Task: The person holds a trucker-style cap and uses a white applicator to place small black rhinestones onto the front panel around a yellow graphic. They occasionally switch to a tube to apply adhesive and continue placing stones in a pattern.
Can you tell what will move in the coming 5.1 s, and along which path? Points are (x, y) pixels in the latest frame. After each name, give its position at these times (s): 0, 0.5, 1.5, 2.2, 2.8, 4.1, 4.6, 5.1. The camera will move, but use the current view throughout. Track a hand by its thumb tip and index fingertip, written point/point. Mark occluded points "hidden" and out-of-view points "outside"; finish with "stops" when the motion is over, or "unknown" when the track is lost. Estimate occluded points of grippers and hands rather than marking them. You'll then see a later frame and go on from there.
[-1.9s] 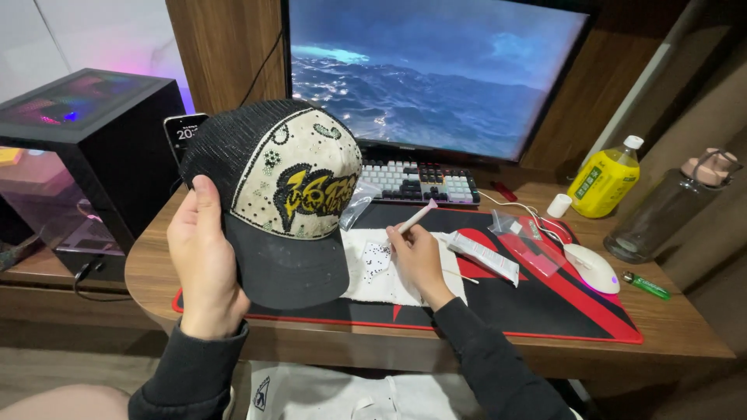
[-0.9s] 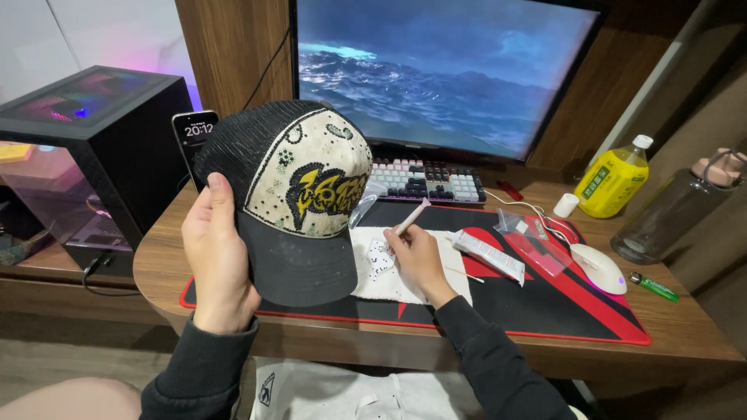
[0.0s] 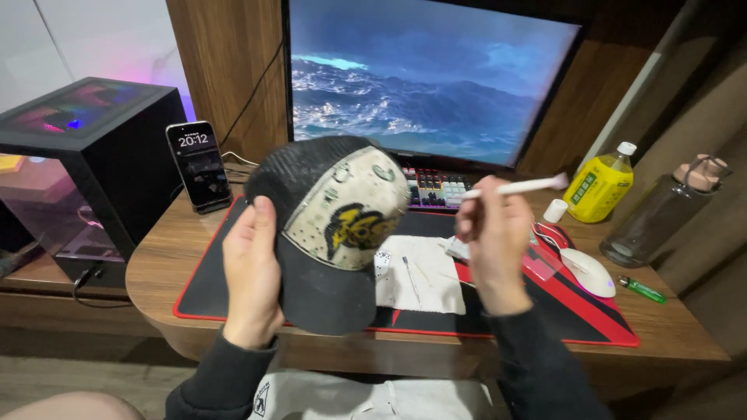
black and white trucker cap: (330, 230) (384, 264) (384, 267) (380, 266) (247, 192) (254, 192) (301, 217) (377, 260)
white applicator pen with pink end: (516, 188) (580, 230) (566, 235) (569, 217) (436, 215) (403, 226) (457, 200) (556, 223)
left hand: (258, 193)/(284, 203) (317, 227)/(312, 267) (322, 233)/(325, 269) (319, 227)/(309, 267) (163, 178)/(192, 186) (169, 174)/(202, 181) (224, 187)/(251, 200) (314, 223)/(322, 260)
right hand: (485, 182)/(476, 191) (510, 223)/(493, 226) (491, 226)/(482, 227) (513, 211)/(494, 217) (404, 219)/(401, 224) (379, 239)/(385, 242) (432, 199)/(426, 205) (490, 215)/(477, 226)

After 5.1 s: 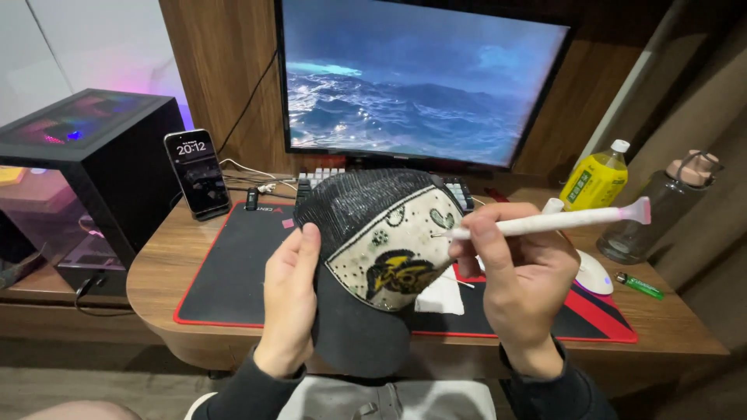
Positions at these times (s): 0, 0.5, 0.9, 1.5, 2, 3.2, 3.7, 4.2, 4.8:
black and white trucker cap: (372, 262) (374, 268) (373, 269) (370, 265) (319, 234) (266, 206) (270, 209) (297, 224) (363, 259)
white applicator pen with pink end: (544, 222) (544, 218) (542, 220) (544, 207) (483, 198) (409, 227) (406, 228) (437, 226) (530, 233)
left hand: (310, 227)/(319, 264) (314, 233)/(309, 273) (315, 234)/(316, 273) (311, 231)/(308, 269) (248, 213)/(264, 240) (188, 195)/(216, 200) (193, 188)/(226, 191) (224, 208)/(248, 216) (300, 228)/(328, 244)
right hand: (480, 216)/(468, 226) (479, 212)/(468, 219) (474, 214)/(467, 220) (492, 199)/(474, 210) (460, 189)/(447, 205) (392, 242)/(393, 246) (391, 244)/(393, 250) (410, 233)/(411, 233) (461, 224)/(455, 227)

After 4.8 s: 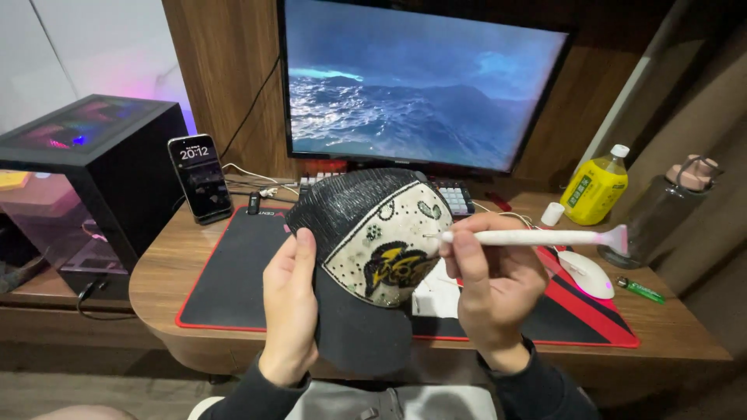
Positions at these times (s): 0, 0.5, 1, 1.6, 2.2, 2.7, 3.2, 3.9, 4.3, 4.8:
black and white trucker cap: (365, 264) (369, 266) (367, 265) (366, 267) (294, 219) (277, 214) (280, 216) (283, 217) (310, 228) (360, 255)
white applicator pen with pink end: (531, 238) (526, 233) (521, 230) (513, 231) (457, 204) (414, 236) (408, 239) (411, 238) (482, 197) (523, 224)
left hand: (303, 233)/(330, 248) (307, 235)/(322, 265) (306, 236)/(324, 263) (306, 236)/(328, 258) (215, 202)/(240, 219) (201, 201)/(229, 207) (203, 200)/(234, 208) (208, 200)/(239, 206) (235, 202)/(265, 204) (299, 228)/(312, 259)
right hand: (462, 229)/(457, 232) (457, 228)/(455, 223) (452, 227)/(452, 220) (447, 227)/(445, 223) (418, 211)/(415, 214) (389, 251)/(391, 252) (390, 255)/(391, 256) (389, 255)/(389, 257) (446, 199)/(440, 202) (456, 223)/(451, 224)

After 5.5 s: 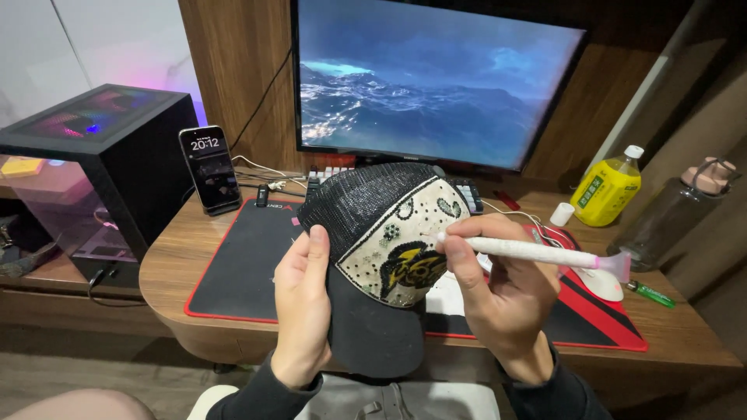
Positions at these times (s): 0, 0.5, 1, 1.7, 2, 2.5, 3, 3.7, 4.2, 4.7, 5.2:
black and white trucker cap: (379, 261) (376, 262) (376, 261) (273, 199) (276, 201) (281, 203) (281, 203) (280, 202) (281, 204) (285, 207) (332, 231)
white applicator pen with pink end: (528, 251) (521, 249) (537, 240) (418, 231) (411, 241) (412, 240) (421, 233) (419, 229) (417, 229) (418, 230) (508, 197)
left hand: (316, 229)/(326, 265) (316, 230)/(319, 270) (313, 227)/(331, 255) (189, 181)/(224, 188) (193, 182)/(229, 190) (202, 190)/(237, 193) (204, 187)/(238, 193) (201, 186)/(235, 191) (205, 191)/(238, 196) (208, 186)/(242, 191) (261, 200)/(288, 209)
right hand: (453, 240)/(456, 233) (450, 238)/(451, 234) (465, 229)/(462, 227) (391, 245)/(390, 246) (386, 255)/(386, 257) (390, 255)/(389, 259) (400, 244)/(401, 247) (400, 242)/(401, 247) (400, 243)/(401, 249) (400, 242)/(401, 247) (465, 193)/(458, 201)

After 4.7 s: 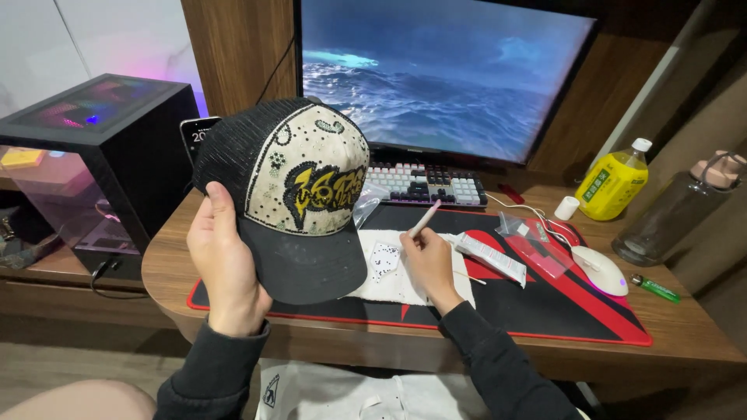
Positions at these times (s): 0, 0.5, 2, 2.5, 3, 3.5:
black and white trucker cap: (287, 198) (334, 224) (370, 250) (288, 199) (251, 181) (252, 178)
white applicator pen with pink end: (421, 223) (514, 189) (523, 234) (520, 195) (420, 226) (417, 223)
left hand: (210, 177)/(244, 182) (263, 192)/(290, 200) (308, 221)/(335, 243) (205, 179)/(235, 205) (166, 168)/(210, 178) (168, 179)/(217, 172)
right hand: (403, 235)/(404, 240) (470, 186)/(463, 193) (453, 220)/(448, 222) (468, 190)/(461, 195) (395, 235)/(396, 238) (397, 232)/(394, 239)

